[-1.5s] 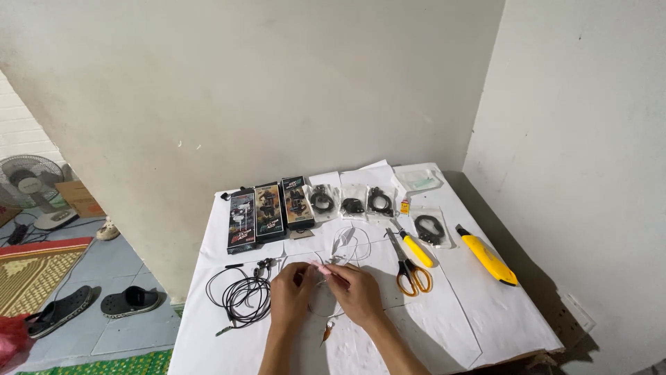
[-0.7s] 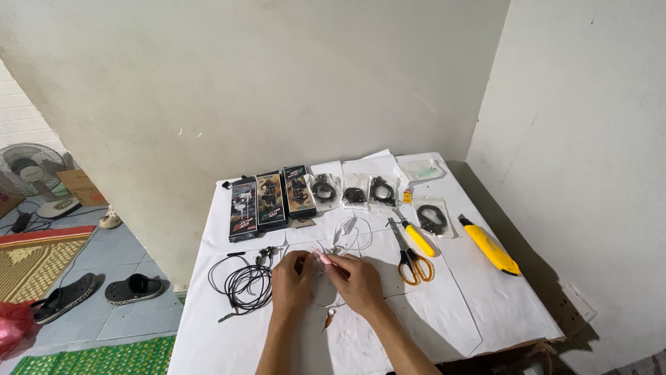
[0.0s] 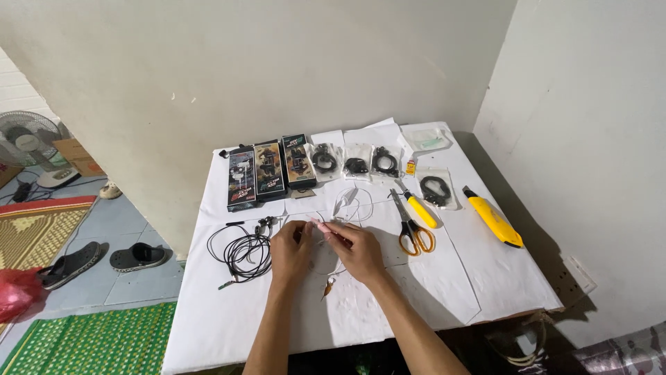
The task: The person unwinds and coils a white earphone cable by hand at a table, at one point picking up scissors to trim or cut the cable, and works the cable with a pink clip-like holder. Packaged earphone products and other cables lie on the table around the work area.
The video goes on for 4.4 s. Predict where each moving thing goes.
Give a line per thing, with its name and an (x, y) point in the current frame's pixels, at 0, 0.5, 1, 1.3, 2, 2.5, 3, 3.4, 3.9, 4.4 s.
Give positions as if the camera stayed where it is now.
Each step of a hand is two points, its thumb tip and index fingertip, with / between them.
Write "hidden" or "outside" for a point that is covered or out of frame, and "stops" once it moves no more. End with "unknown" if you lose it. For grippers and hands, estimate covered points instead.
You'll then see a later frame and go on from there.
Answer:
white earphone cable: (316, 226) (317, 227) (316, 227) (317, 226) (317, 226) (319, 228) (332, 224) (333, 243) (324, 246) (324, 247)
pink tweezers: (324, 227) (326, 225) (324, 228) (326, 226) (325, 227) (326, 228) (341, 223) (341, 226) (336, 230) (337, 230)
left hand: (310, 226)/(309, 228) (309, 227)/(311, 227) (307, 227)/(311, 228) (309, 231)/(314, 227) (310, 230)/(315, 227) (312, 235)/(316, 228) (318, 240)/(313, 228) (251, 243)/(247, 222) (216, 225)/(218, 209) (199, 216)/(210, 205)
right hand: (328, 234)/(323, 222) (330, 233)/(327, 221) (330, 233)/(324, 222) (335, 239)/(328, 223) (331, 237)/(324, 222) (329, 237)/(327, 226) (335, 230)/(338, 234) (335, 233)/(341, 236) (327, 236)/(332, 238) (328, 235)/(335, 242)

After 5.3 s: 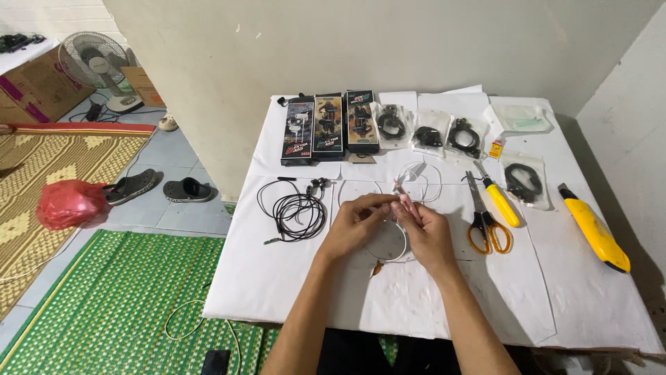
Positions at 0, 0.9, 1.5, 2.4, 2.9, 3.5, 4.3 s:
white earphone cable: (395, 208) (387, 209) (375, 199) (381, 200) (381, 203) (381, 204) (386, 207)
pink tweezers: (408, 204) (411, 187) (383, 198) (393, 198) stops
left hand: (388, 212)/(398, 200) (377, 195)/(371, 191) (375, 198)/(369, 182) (382, 203)/(375, 192) (378, 202)/(373, 189) (381, 207)/(377, 193) (384, 211)/(381, 197)
right hand: (397, 208)/(397, 223) (414, 197)/(411, 192) (386, 212)/(382, 193) (393, 208)/(393, 193) (392, 209)/(392, 196) (391, 212)/(390, 192) (397, 209)/(390, 196)

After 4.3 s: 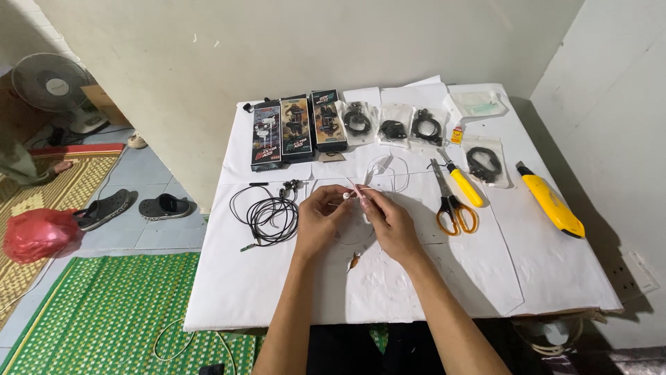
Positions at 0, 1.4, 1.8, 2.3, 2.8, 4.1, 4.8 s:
white earphone cable: (354, 202) (352, 206) (349, 210) (354, 213) (363, 198) (369, 203) (367, 198)
pink tweezers: (360, 193) (373, 186) (380, 184) (387, 182) (393, 175) (397, 174) (390, 143)
left hand: (353, 206)/(349, 192) (336, 203)/(333, 196) (312, 196)/(310, 193) (305, 217)/(301, 213) (285, 253)/(280, 245) (401, 233)/(394, 223) unknown
right hand: (364, 203)/(357, 191) (375, 195)/(371, 182) (380, 193)/(377, 179) (385, 191)/(384, 176) (390, 183)/(387, 170) (399, 182)/(389, 173) (381, 155)/(382, 152)

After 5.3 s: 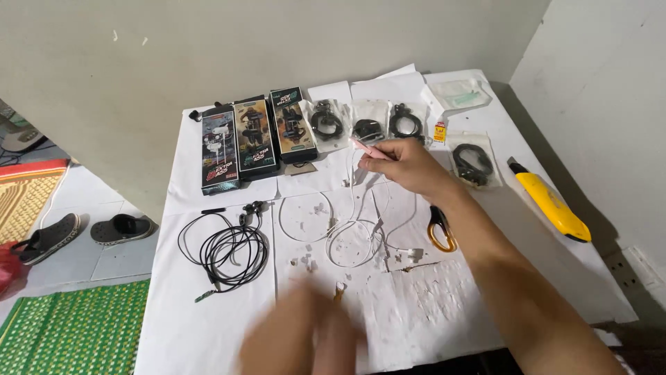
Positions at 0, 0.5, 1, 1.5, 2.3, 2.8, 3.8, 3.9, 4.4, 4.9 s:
white earphone cable: (352, 214) (355, 166) (326, 165) (330, 169) (348, 174) (353, 171) (339, 171) (324, 169) (311, 152) (285, 151)
pink tweezers: (371, 152) (372, 140) (335, 187) (352, 166) (357, 167) (366, 155) (399, 140) (397, 140) (408, 148) (422, 145)
left hand: (357, 240)/(357, 255) (355, 172)/(352, 168) (328, 169)/(335, 161) (335, 172)/(346, 165) (345, 187)/(353, 187) (350, 193)/(352, 203) (319, 193)/(322, 200) (305, 182)/(306, 191) (280, 171)/(280, 182) (272, 172)/(275, 180)
right hand: (366, 165)/(364, 161) (364, 154)/(369, 157) (347, 181)/(330, 183) (360, 176)/(349, 159) (366, 170)/(353, 163) (373, 158)/(359, 152) (404, 131)/(389, 138) (405, 132)/(396, 145) (389, 154)/(396, 140) (405, 146)/(414, 137)

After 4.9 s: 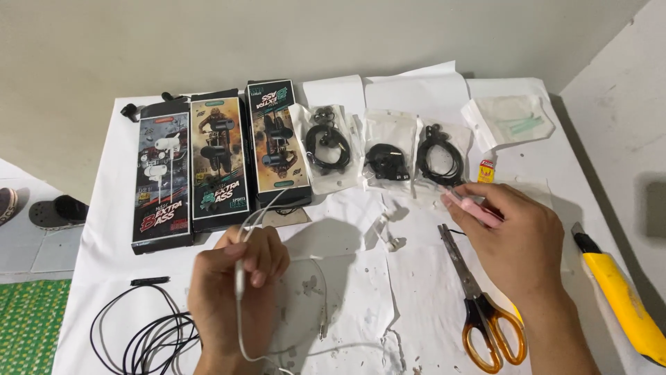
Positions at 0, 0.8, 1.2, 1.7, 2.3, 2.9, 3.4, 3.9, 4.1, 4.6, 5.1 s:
white earphone cable: (265, 214) (367, 260) (364, 259) (363, 256) (372, 268) (376, 261) (374, 249) (382, 245) (389, 243) (412, 240) (429, 242)
pink tweezers: (475, 209) (370, 267) (370, 272) (372, 269) (372, 274) (366, 262) (380, 241) (397, 218) (410, 207) (450, 185) (477, 172)
left hand: (241, 251)/(246, 267) (358, 294)/(374, 300) (357, 277)/(375, 278) (357, 281)/(375, 281) (350, 271)/(367, 295) (354, 276)/(369, 297) (359, 280)/(368, 307) (363, 290)/(371, 317) (364, 293)/(370, 323) (375, 308)/(381, 333) (380, 322)/(376, 350)
right hand: (448, 207)/(462, 193) (387, 271)/(358, 250) (388, 269)/(357, 253) (384, 285)/(360, 242) (389, 287)/(360, 252) (377, 278)/(357, 251) (391, 257)/(372, 233) (408, 235)/(393, 211) (418, 226)/(403, 201) (456, 204)/(442, 185) (479, 191)/(466, 171)

